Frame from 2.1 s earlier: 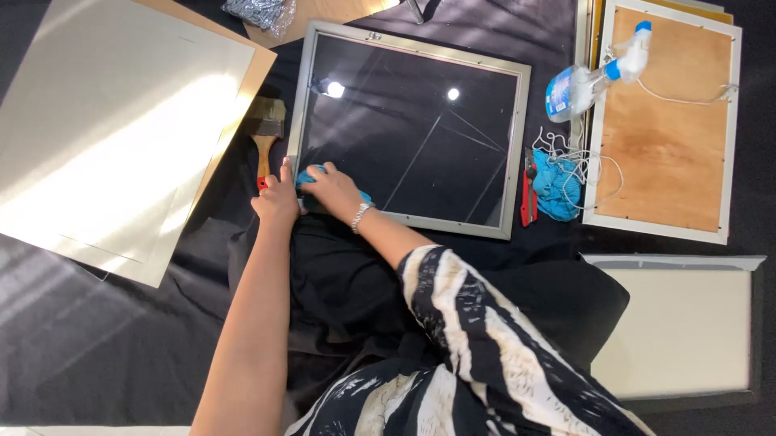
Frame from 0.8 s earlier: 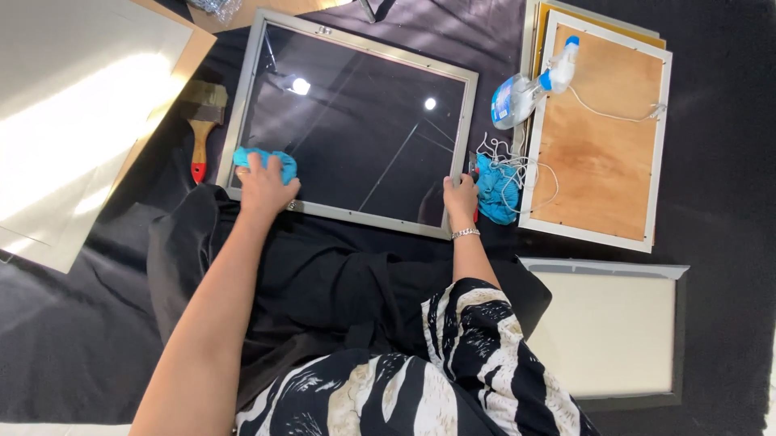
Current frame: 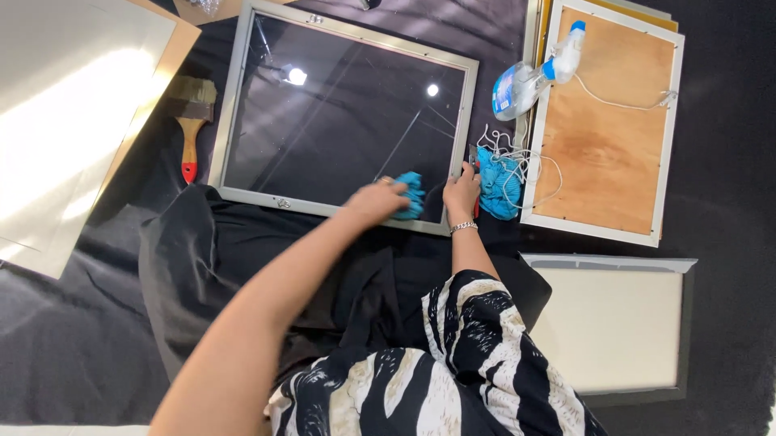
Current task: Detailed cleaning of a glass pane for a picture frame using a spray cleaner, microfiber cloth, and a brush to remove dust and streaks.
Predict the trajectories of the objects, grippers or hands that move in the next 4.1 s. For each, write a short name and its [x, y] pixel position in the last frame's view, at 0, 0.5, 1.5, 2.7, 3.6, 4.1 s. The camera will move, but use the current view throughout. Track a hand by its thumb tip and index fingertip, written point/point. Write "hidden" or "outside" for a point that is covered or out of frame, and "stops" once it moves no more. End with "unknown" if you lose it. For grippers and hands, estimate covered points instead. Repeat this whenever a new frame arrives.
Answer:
blue cleaning cloth: [407, 196] [360, 180] [241, 156] [391, 144] [442, 135] [327, 94]
left hand: [390, 204]/[404, 207] [351, 199]/[362, 200] [237, 178]/[241, 166] [379, 152]/[383, 155] [459, 158]/[467, 146] [316, 116]/[323, 110]
right hand: [453, 177]/[464, 163] [449, 175]/[463, 160] [448, 179]/[462, 159] [454, 179]/[466, 165] [471, 158]/[468, 159] [450, 169]/[463, 145]

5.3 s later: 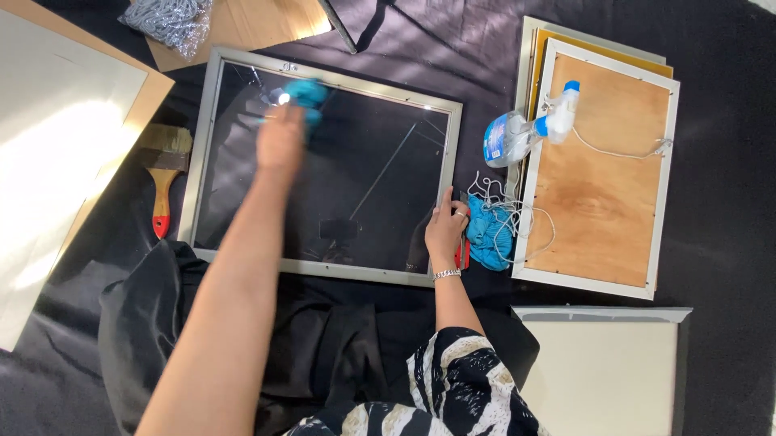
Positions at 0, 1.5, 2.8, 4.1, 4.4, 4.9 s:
blue cleaning cloth: [303, 101] [297, 95] [486, 188] stops
wooden paintbrush with red handle tip: [162, 174] [162, 174] [160, 174] [249, 166] [238, 238] [377, 248]
left hand: [292, 120]/[298, 114] [312, 114]/[308, 102] [163, 216]/[126, 187] [210, 236]/[195, 224] [196, 229]/[189, 224] [193, 213]/[191, 211]
right hand: [438, 208]/[450, 185] [432, 208]/[447, 184] [433, 212]/[449, 189] [257, 171]/[260, 160] [241, 231]/[238, 231] [391, 240]/[389, 234]

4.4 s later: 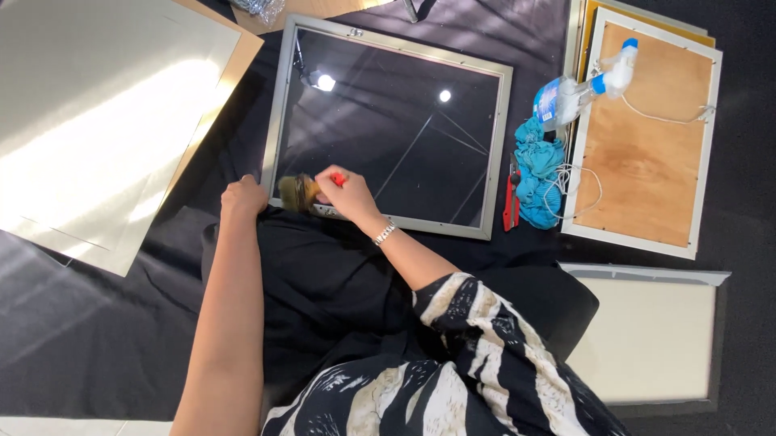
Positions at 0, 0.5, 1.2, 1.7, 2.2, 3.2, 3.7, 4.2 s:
wooden paintbrush with red handle tip: [310, 189] [436, 200] [505, 175] [325, 183] [334, 135] [350, 99] [450, 86] [389, 80]
left hand: [258, 190]/[249, 187] [260, 172]/[257, 170] [271, 165]/[265, 158] [255, 162]/[259, 150] [262, 164]/[261, 152] [261, 162]/[259, 148] [268, 157]/[265, 135] [269, 159]/[269, 135]
right hand: [315, 181]/[311, 181] [453, 190]/[448, 186] [506, 174]/[508, 176] [336, 177]/[330, 170] [343, 125]/[341, 122] [360, 95]/[359, 89] [462, 79]/[460, 79] [405, 71]/[403, 67]

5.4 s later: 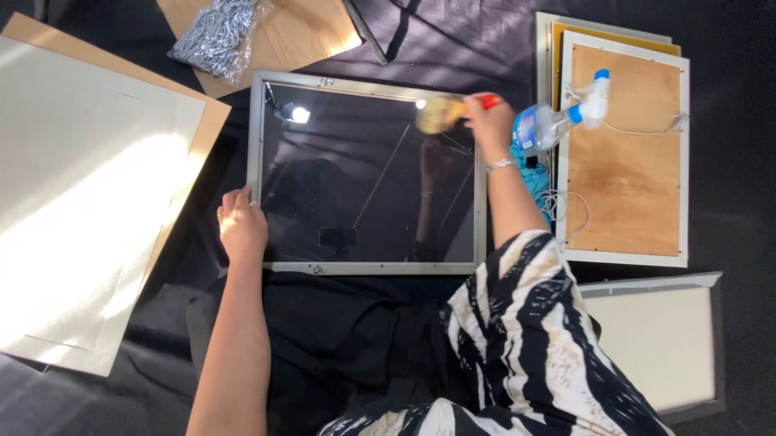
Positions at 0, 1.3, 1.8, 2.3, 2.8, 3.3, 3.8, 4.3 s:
wooden paintbrush with red handle tip: [455, 110] [486, 234] [483, 125] [487, 157] [489, 92] [496, 235] [404, 232] [266, 223]
left hand: [256, 208]/[250, 191] [254, 211]/[249, 191] [255, 210]/[252, 194] [252, 210]/[252, 195] [251, 209]/[251, 196] [254, 212]/[248, 194] [226, 201]/[225, 187] [197, 199]/[204, 188]
right hand: [468, 99]/[470, 99] [488, 218]/[495, 230] [485, 100]/[489, 108] [490, 135]/[494, 150] [497, 70]/[500, 80] [496, 226]/[491, 224] [392, 230]/[402, 225] [258, 217]/[268, 215]

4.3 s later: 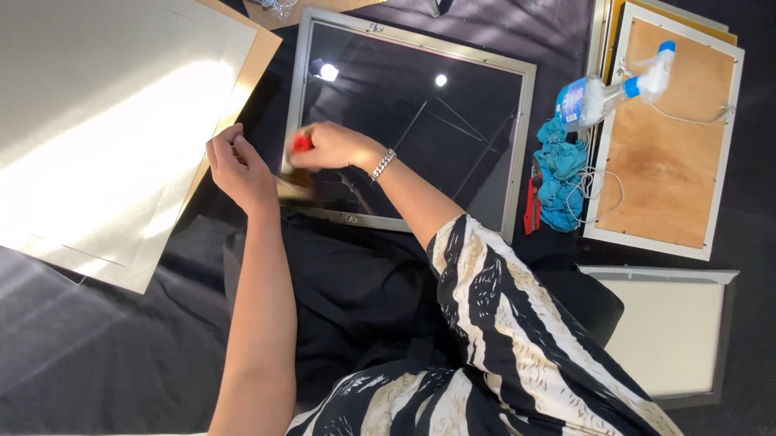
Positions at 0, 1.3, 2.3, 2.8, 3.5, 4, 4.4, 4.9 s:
wooden paintbrush with red handle tip: [298, 173] [324, 103] [434, 63] [488, 57] [523, 76] [576, 67] [433, 57] [347, 89]
left hand: [232, 139]/[239, 128] [281, 153]/[279, 136] [280, 156]/[279, 141] stops
right hand: [292, 166]/[301, 165] [337, 72]/[339, 77] [450, 81]/[441, 68] [493, 54]/[491, 50] [545, 63]/[540, 66] [578, 62]/[578, 65] [431, 55]/[438, 60] [360, 73]/[359, 75]

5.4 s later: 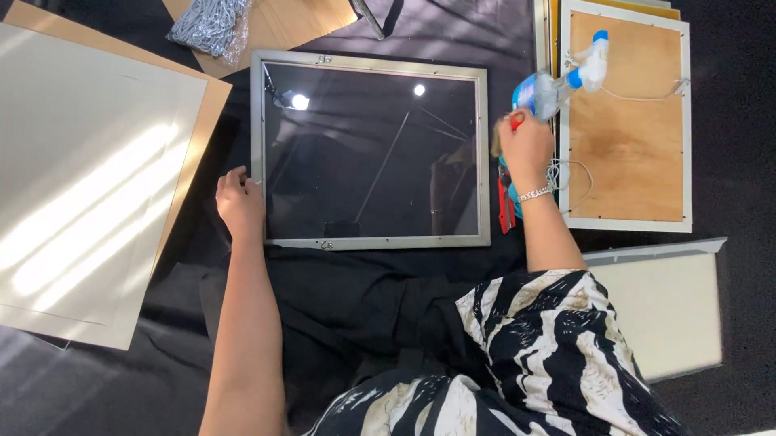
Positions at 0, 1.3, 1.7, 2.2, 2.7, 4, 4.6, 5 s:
wooden paintbrush with red handle tip: [503, 134] [501, 176] [322, 185] [341, 217] [494, 202] [485, 105] [487, 92] [373, 83]
left hand: [247, 184]/[245, 170] [225, 186]/[230, 172] [222, 186]/[226, 171] [224, 187]/[229, 173] [227, 186]/[234, 173] [245, 184]/[247, 176] [253, 184]/[253, 173] [261, 191]/[258, 173]
right hand: [507, 120]/[514, 122] [499, 175]/[503, 176] [315, 194]/[315, 192] [355, 212]/[350, 207] [498, 202]/[499, 198] [490, 78]/[493, 80] [498, 87]/[500, 94] [369, 83]/[377, 88]

